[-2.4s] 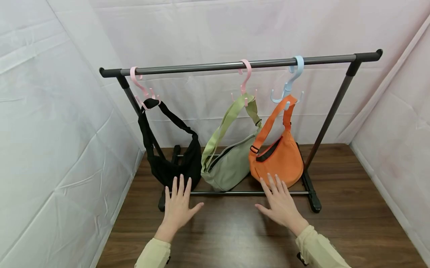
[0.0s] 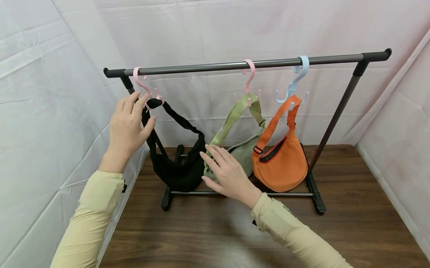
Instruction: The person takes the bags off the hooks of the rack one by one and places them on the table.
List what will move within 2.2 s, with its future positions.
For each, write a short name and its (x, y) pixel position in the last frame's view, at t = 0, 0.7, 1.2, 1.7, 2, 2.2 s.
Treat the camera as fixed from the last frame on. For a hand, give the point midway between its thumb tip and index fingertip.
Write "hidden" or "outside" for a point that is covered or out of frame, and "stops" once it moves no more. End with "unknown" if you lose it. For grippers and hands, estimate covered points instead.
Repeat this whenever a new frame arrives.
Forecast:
left hand: (149, 107) (141, 80) (142, 76) (139, 79) stops
right hand: (199, 163) (193, 157) (189, 153) (182, 147) (176, 137) (177, 130)

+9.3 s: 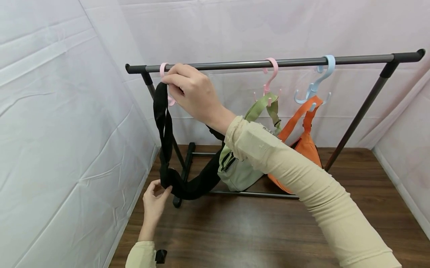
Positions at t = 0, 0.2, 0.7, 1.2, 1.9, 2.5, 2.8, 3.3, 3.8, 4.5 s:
black shoulder bag: (192, 188) (192, 189) (191, 191) (183, 192) (172, 206) (173, 206) (174, 204) (169, 203) (167, 203) (177, 203)
left hand: (167, 182) (169, 184) (168, 187) (152, 196) (135, 213) (139, 210) (139, 208) (128, 209) (124, 208) (132, 204)
right hand: (166, 84) (166, 84) (166, 85) (167, 92) (157, 117) (166, 137) (174, 141) (209, 168) (215, 180) (219, 182)

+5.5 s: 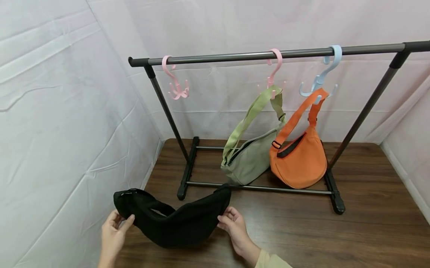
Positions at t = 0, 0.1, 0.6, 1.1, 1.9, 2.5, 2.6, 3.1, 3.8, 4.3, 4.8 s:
black shoulder bag: (177, 226) (177, 228) (180, 220) (181, 208) (179, 206) (179, 208) (185, 208) stops
left hand: (132, 209) (134, 209) (143, 199) (147, 191) stops
right hand: (216, 210) (215, 211) (212, 205) (208, 199) (205, 198) (206, 199) (207, 199) (225, 194) (269, 153) (269, 150) (270, 149)

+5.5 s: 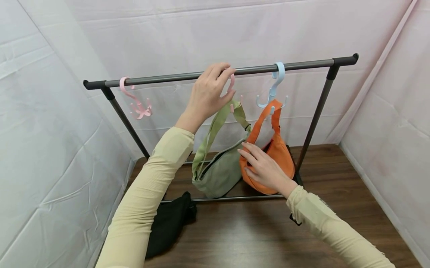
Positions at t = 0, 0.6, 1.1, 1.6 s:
right hand: (237, 158) (234, 160) (230, 156) (228, 138)

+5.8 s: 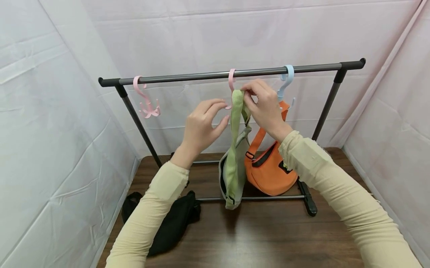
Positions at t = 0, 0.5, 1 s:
left hand: (222, 111) (214, 164) (212, 195)
right hand: (238, 92) (236, 86) (232, 83)

